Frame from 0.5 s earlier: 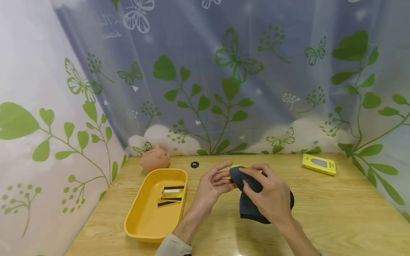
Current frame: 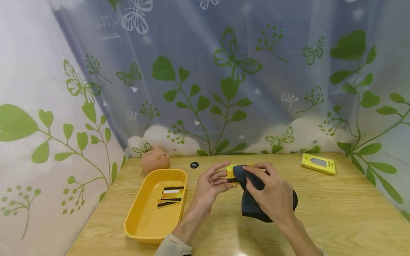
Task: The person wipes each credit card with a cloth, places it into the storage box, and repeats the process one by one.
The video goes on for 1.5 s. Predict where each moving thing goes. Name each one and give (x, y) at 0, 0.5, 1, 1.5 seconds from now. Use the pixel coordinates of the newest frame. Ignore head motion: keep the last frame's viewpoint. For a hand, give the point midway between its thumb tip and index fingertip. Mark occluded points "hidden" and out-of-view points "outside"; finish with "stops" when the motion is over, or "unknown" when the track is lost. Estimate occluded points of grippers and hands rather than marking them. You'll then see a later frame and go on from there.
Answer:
dark blue cloth: (256, 198) (271, 190) (267, 191) (254, 196)
right hand: (243, 172) (261, 162) (257, 163) (241, 170)

